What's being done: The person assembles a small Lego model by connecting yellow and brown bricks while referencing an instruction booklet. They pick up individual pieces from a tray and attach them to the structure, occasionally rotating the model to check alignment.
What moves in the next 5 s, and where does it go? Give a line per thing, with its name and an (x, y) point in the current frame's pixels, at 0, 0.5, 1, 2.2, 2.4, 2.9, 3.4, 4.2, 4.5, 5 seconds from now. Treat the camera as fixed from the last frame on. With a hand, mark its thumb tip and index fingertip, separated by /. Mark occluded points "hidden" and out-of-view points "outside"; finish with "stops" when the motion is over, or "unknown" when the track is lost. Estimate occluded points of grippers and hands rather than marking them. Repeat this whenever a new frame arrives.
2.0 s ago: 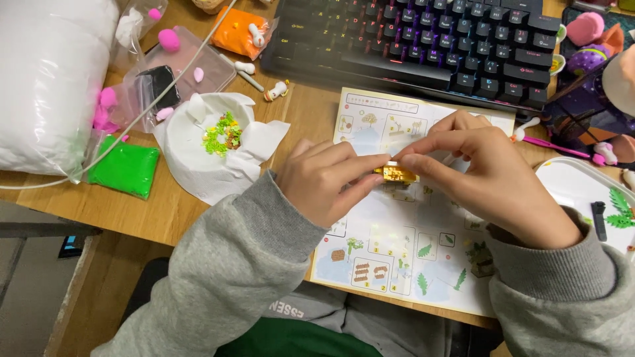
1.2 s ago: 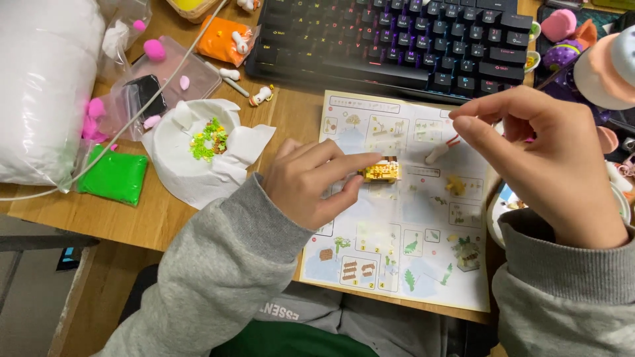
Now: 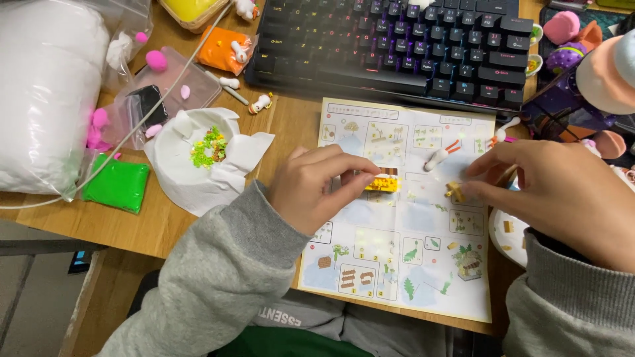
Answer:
yellow and brown Lego house model: (382, 180) (381, 180) (379, 180) (379, 184) (379, 184) (377, 183) (379, 183) (378, 176) (372, 171) (372, 171)
small tan Lego piece: (454, 191) (453, 191) (453, 190) (400, 164) (396, 167) (388, 166) stops
left hand: (369, 178)/(374, 174) (371, 172)/(374, 170) (362, 175)/(372, 166) (359, 183)/(370, 173) (359, 183)/(370, 174) (358, 181)/(369, 171) (359, 182)/(369, 172) (366, 185)/(370, 184) (375, 206)/(376, 199) (370, 205)/(364, 201)
right hand: (462, 189)/(470, 186) (459, 192)/(469, 188) (454, 196)/(465, 194) (408, 170)/(398, 159) (405, 173)/(394, 158) (395, 175)/(387, 164) stops

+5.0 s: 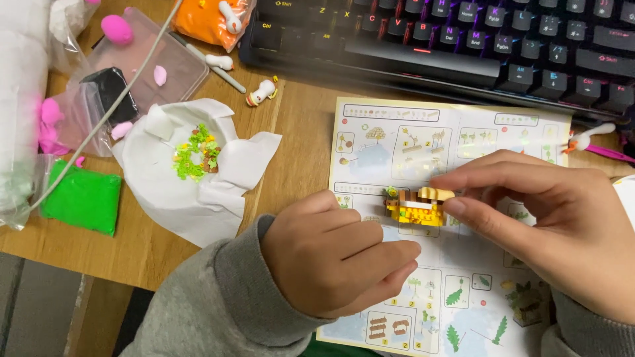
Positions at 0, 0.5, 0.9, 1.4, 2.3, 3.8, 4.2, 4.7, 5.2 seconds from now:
yellow and brown Lego house model: (417, 208) (417, 208) (417, 208) (417, 208) (417, 208) (411, 207) (426, 209) (429, 213) (429, 214)
small tan Lego piece: (436, 194) (434, 189) (435, 189) (436, 188) (465, 176) hidden hidden hidden hidden
left hand: (415, 258)/(406, 251) (404, 247)/(401, 246) (407, 246)/(400, 245) (397, 239)/(390, 244) (317, 168)/(332, 147) (350, 137)/(346, 98) (364, 127)/(378, 116) (367, 134)/(385, 115) (366, 135)/(384, 116)
right hand: (452, 207)/(433, 184) (447, 202)/(433, 182) (448, 202)/(434, 182) (451, 198)/(436, 181) (481, 185)/(468, 173) (410, 230)/(405, 193) (423, 232)/(423, 192) stops

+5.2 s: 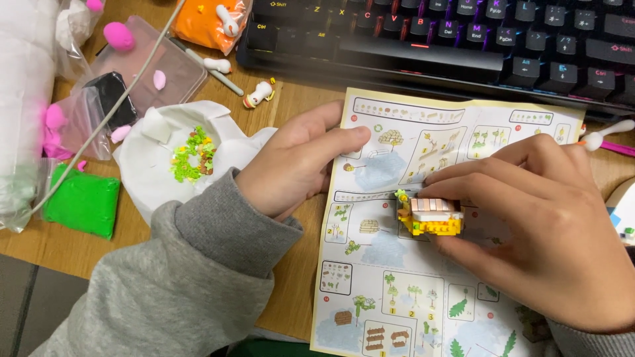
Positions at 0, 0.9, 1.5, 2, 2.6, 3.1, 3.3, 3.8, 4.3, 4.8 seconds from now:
yellow and brown Lego house model: (433, 216) (431, 218) (430, 221) (427, 227) (433, 230) (433, 230) (433, 230) (433, 230) (437, 229) (438, 220)
small tan Lego piece: hidden hidden hidden hidden (476, 190) (476, 190) (476, 190) (468, 185) (452, 204) (442, 203)
left hand: (365, 134)/(385, 115) (366, 134)/(386, 116) (367, 136)/(385, 118) (363, 133)/(378, 115) (364, 134)/(380, 112) (365, 142)/(374, 107) (364, 142)/(369, 104) (376, 158)/(354, 69) (430, 250)/(436, 224) (426, 228)/(441, 225)
right hand: (431, 238)/(425, 198) (430, 243)/(425, 198) (430, 244)/(423, 204) (419, 261)/(412, 205) (523, 192)/(502, 166) (502, 197)/(482, 176) (504, 196)/(492, 174) (488, 192)/(477, 173) (472, 215)/(460, 195) (462, 212)/(456, 193)

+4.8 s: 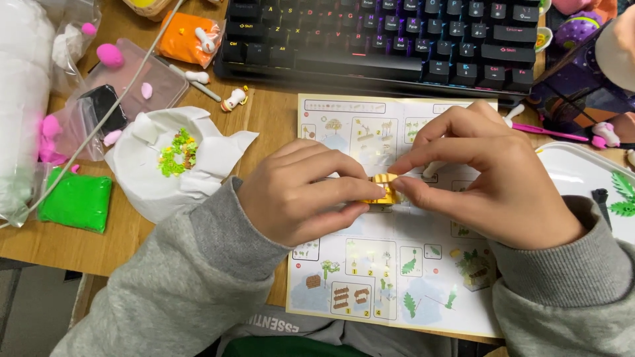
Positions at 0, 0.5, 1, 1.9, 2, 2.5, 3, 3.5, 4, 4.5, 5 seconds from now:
left hand: (371, 198)/(379, 192) (369, 196)/(385, 190) (369, 195)/(388, 190) (369, 194)/(375, 191) (370, 195)/(380, 187) (368, 200)/(368, 198) (363, 197)/(377, 199) (362, 200)/(379, 198) (363, 196)/(382, 199) (361, 197)/(381, 199) (358, 201)/(357, 193)
right hand: (398, 184)/(392, 169) (394, 182)/(394, 167) (400, 182)/(387, 172) (398, 180)/(387, 174) (398, 182)/(387, 175) (401, 180)/(392, 177) (397, 184)/(386, 180) (396, 188)/(386, 179) (394, 188)/(384, 179) (392, 191)/(385, 183) (390, 183)/(383, 185)

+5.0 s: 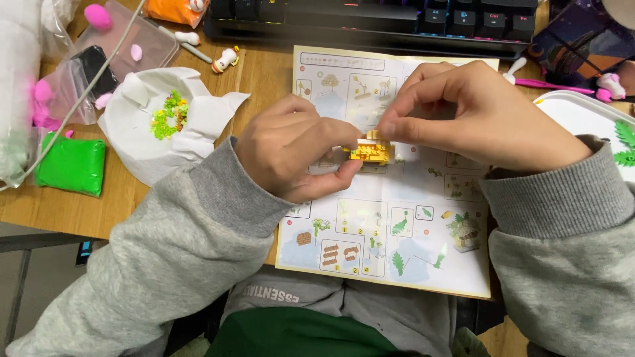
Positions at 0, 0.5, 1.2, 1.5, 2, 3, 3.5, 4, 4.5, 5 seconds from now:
yellow and brown Lego house model: (370, 152) (367, 148) (365, 158) (368, 141) (365, 130) (361, 111) (365, 123) (359, 121) (360, 135) (362, 134)
small tan Lego piece: (373, 135) (375, 135) (374, 158) (360, 116) (358, 103) (353, 89) (364, 142) (358, 133) (357, 143) (356, 143)
left hand: (356, 151)/(354, 140) (351, 144)/(356, 119) (365, 188)/(366, 141) (352, 152)/(354, 111) (345, 128)/(356, 87) (336, 116)/(352, 70) (344, 136)/(336, 125) (338, 128)/(340, 110) (345, 149)/(349, 125) (345, 148)/(346, 133)
right hand: (389, 132)/(381, 135) (381, 133)/(384, 137) (396, 131)/(390, 120) (392, 138)/(379, 114) (386, 134)/(371, 88) (375, 130)/(370, 67) (377, 144)/(380, 117) (360, 130)/(359, 111) (361, 147)/(357, 125) (365, 138)/(354, 120)

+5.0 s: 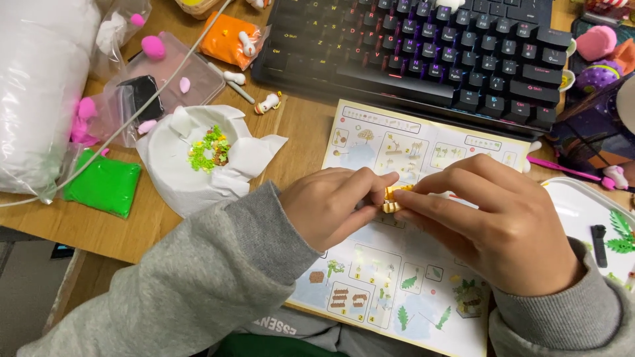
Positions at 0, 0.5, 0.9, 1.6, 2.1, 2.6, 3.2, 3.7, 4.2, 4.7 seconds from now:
yellow and brown Lego house model: (395, 196) (395, 200) (402, 197) (522, 121) (578, 116) (385, 190) (383, 188) (383, 188) (394, 185) (403, 187)
small tan Lego piece: (391, 206) (394, 206) (400, 202) (552, 104) (622, 94) (380, 197) (378, 191) (378, 191) (402, 173) (419, 177)
left hand: (377, 206)/(381, 194) (365, 207)/(362, 200) (344, 233)/(340, 206) (343, 235)/(352, 198) (343, 233)/(336, 195) (349, 224)/(352, 180) (341, 222)/(350, 184) (346, 221)/(351, 184) (378, 210)/(380, 158) (388, 210)/(390, 182)
right hand: (404, 207)/(397, 190) (400, 226)/(401, 190) (399, 221)/(400, 187) (533, 124)/(530, 115) (595, 116)/(596, 102) (391, 222)/(386, 170) (465, 279)/(465, 271) (466, 253)/(480, 198) (407, 204)/(399, 170) (429, 192)/(427, 158)

